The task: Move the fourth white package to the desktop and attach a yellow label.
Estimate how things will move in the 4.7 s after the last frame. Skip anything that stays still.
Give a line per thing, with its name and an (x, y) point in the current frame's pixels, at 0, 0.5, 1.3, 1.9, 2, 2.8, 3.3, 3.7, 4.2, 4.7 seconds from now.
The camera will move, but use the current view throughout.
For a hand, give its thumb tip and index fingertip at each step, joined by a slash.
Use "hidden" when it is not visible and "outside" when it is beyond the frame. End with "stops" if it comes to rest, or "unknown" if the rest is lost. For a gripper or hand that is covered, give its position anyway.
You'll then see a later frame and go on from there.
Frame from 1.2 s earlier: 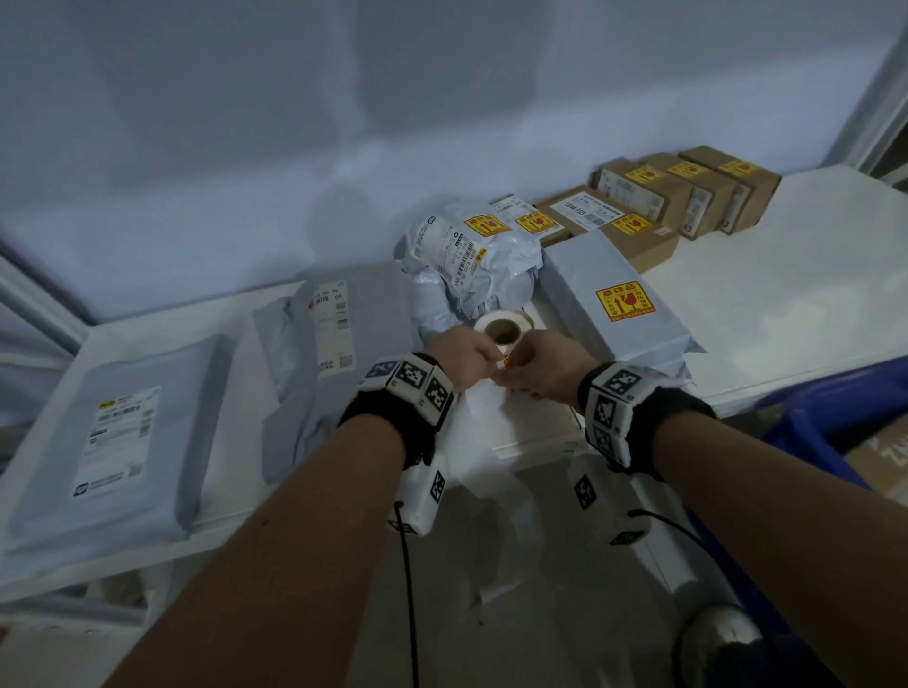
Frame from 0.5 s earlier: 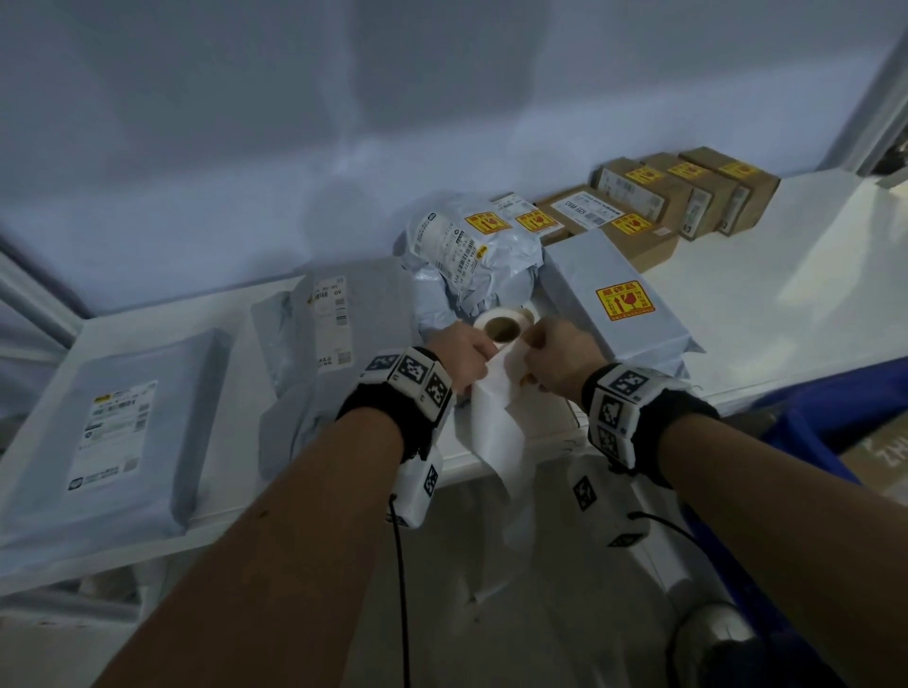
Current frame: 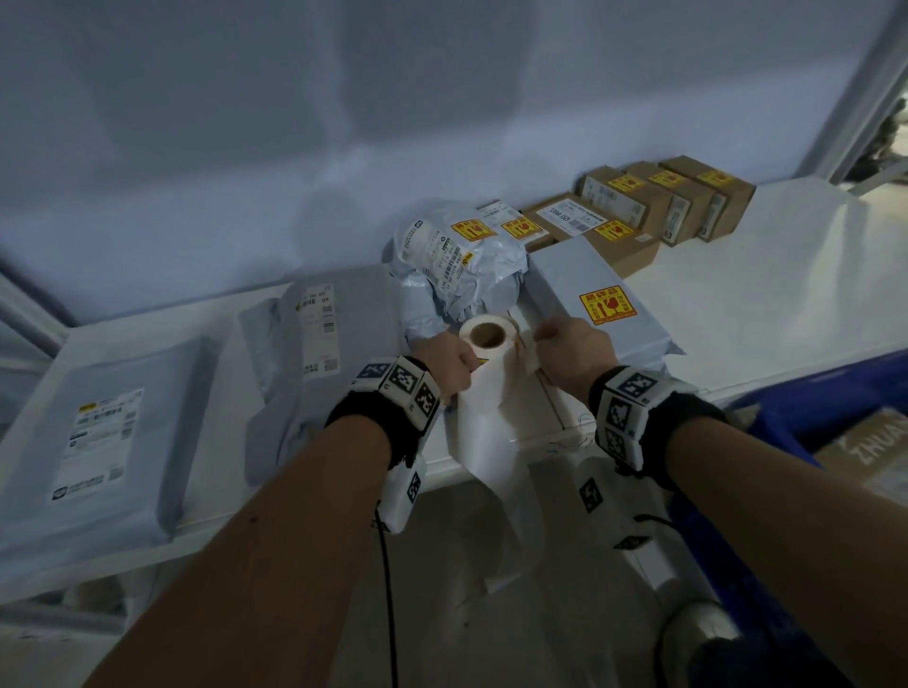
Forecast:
yellow fragile label: (528, 350) (465, 329) (357, 334) (324, 319) (327, 325) (353, 340) (359, 343) stops
left hand: (463, 377)/(477, 369) (489, 349)/(475, 341) (351, 346)/(354, 334) (310, 326)/(308, 319) (311, 327)/(307, 327) (341, 344)/(318, 317) (355, 356)/(315, 307) (345, 347)/(308, 304) (349, 337)/(313, 307) (336, 350)/(319, 307)
right hand: (548, 337)/(535, 345) (480, 297)/(480, 341) (358, 326)/(357, 321) (323, 324)/(334, 332) (341, 321)/(341, 335) (363, 322)/(361, 332) (361, 338)/(374, 336) (346, 342)/(391, 309) (353, 337)/(398, 315) (360, 350)/(401, 327)

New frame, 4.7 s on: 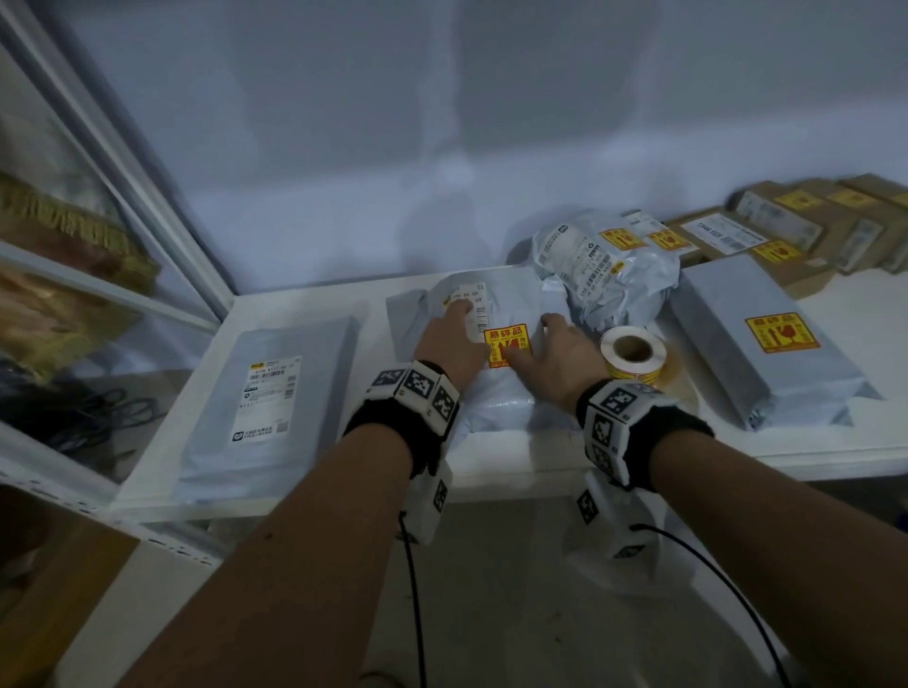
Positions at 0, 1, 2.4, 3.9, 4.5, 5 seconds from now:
white plastic mailer package: (502, 349) (502, 349) (502, 310) outside outside outside
yellow fragile label: (506, 345) (506, 345) (515, 309) outside outside outside
left hand: (482, 344)/(467, 301) (506, 344)/(465, 307) (454, 267)/(499, 296) (903, 219)/outside outside outside/(869, 353)
right hand: (505, 347)/(542, 329) (513, 334)/(541, 333) (552, 293)/(536, 321) outside outside outside

